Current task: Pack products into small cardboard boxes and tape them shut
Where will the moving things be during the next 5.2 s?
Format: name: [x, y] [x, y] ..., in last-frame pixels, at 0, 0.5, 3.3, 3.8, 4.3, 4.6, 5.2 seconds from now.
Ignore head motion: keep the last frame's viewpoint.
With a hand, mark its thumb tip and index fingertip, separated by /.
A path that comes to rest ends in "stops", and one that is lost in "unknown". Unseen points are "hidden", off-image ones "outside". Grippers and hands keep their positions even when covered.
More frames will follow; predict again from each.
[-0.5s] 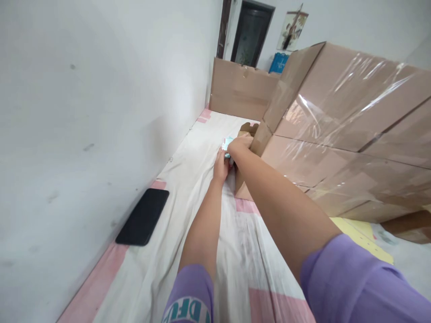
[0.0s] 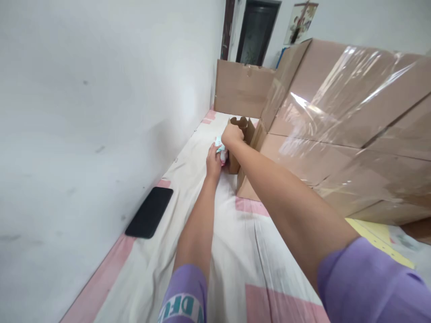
small brown cardboard box: [241, 142] [208, 167] [349, 307] [349, 307] [305, 304] [289, 303] [285, 282]
pink and teal wet wipes pack: [221, 153] [147, 249] hidden hidden hidden [327, 291] outside
left hand: [219, 152]/[222, 148] [108, 275]/[116, 246] unknown
right hand: [224, 133]/[226, 131] [239, 171]/[225, 167] [370, 249]/[384, 260] outside unknown

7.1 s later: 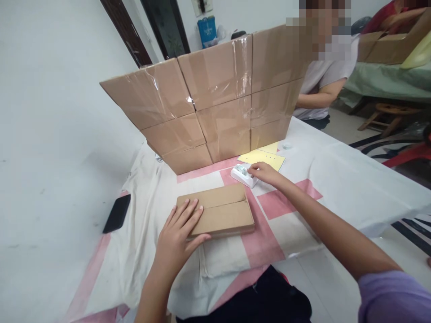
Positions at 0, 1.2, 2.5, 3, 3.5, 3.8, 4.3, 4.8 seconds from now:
small brown cardboard box: [215, 214] [215, 213] [214, 205] [208, 205] [214, 208] [217, 209] stops
short strip of clear tape: hidden [256, 177] [246, 189] [223, 233] [208, 212] [213, 204] [215, 200] [222, 207]
left hand: [206, 231]/[203, 206] [206, 234]/[202, 205] [211, 228]/[205, 204] [225, 237]/[220, 234] [198, 214]/[198, 219] [208, 206]/[207, 209] [215, 197]/[212, 207] [223, 206]/[217, 200]
right hand: [250, 170]/[251, 175] [251, 178]/[260, 185] [248, 191]/[252, 200] [239, 232]/[236, 243] [229, 195]/[217, 189] [229, 202]/[216, 199] [229, 201]/[222, 203] [230, 202]/[220, 197]

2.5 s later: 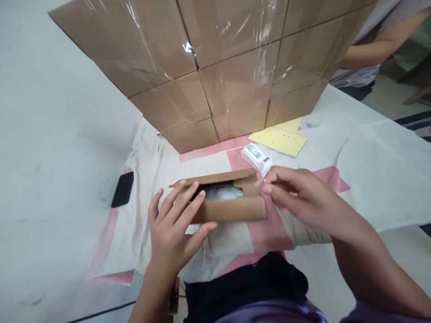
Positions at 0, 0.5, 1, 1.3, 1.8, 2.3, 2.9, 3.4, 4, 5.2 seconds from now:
small blue-edged white label: [290, 167] [290, 167] [290, 167] [290, 167] [290, 167] [290, 167] [290, 167] [290, 167] [305, 161] [305, 162]
short strip of clear tape: [261, 182] [230, 241] [212, 211] [218, 198] [221, 192] [229, 198] [227, 199] [224, 205] stops
left hand: [215, 224]/[208, 196] [232, 246]/[227, 242] [199, 212]/[199, 219] [212, 198]/[210, 203] [221, 188]/[217, 198] [230, 196]/[223, 189] [232, 208]/[225, 177] [221, 187]/[221, 180] stops
right hand: [264, 184]/[268, 195] [252, 243]/[246, 254] [238, 185]/[224, 176] [237, 193]/[222, 188] [237, 192]/[229, 194] [238, 193]/[227, 187] [241, 192]/[230, 186] [299, 164]/[295, 161] [290, 168]/[299, 167] [292, 166]/[283, 175]

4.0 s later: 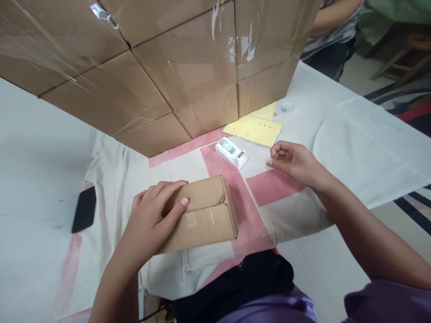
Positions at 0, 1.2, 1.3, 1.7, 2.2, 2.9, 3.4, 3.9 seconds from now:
small blue-edged white label: [272, 160] [256, 177] [254, 182] [255, 187] [242, 197] [234, 202] [232, 204] [235, 218]
right hand: [264, 163]/[274, 161] [259, 167]/[252, 177] [254, 177]/[253, 178] [252, 187]/[249, 177] [238, 194]/[240, 198] [229, 201]/[232, 182] [230, 213]/[223, 183] [235, 257]/[221, 186]

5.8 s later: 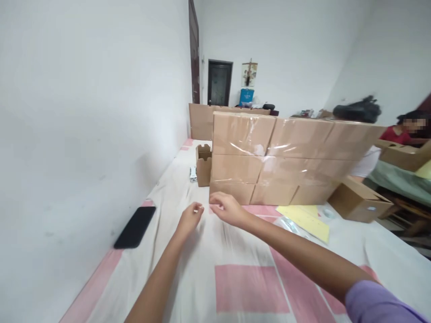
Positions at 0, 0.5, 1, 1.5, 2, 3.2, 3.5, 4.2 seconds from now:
small brown cardboard box: [204, 165] [203, 155] [194, 159] [208, 206] [314, 314] [295, 265] [297, 263] [289, 251]
white and green tube: [193, 174] [192, 169] [184, 177] [167, 229] [317, 311] [266, 271] [259, 271] [277, 265]
left hand: [204, 206]/[203, 207] [197, 171]/[194, 169] [183, 172]/[184, 172] [169, 233]/[150, 218] [257, 302]/[277, 266] [243, 269]/[244, 262] [241, 264]/[240, 271] [262, 240]/[261, 234]
right hand: [211, 206]/[208, 204] [196, 168]/[198, 161] [188, 174]/[191, 174] [224, 222]/[232, 224] [334, 308]/[343, 311] [324, 308]/[330, 294] [322, 310]/[329, 293] [328, 321]/[308, 275]

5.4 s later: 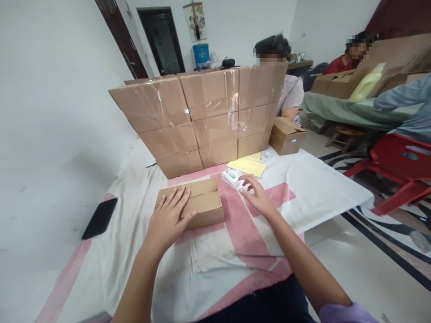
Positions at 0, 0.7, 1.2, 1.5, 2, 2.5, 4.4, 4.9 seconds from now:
small brown cardboard box: [191, 205] [190, 202] [190, 198] [191, 198] [193, 198] [192, 200] [183, 204] [183, 204]
right hand: [237, 187]/[237, 178] [235, 176]/[240, 177] [238, 175]/[241, 179] [239, 177]/[241, 181] [239, 179]/[243, 184] [243, 179]/[254, 183] [214, 234]/[213, 241] [205, 238]/[198, 238]

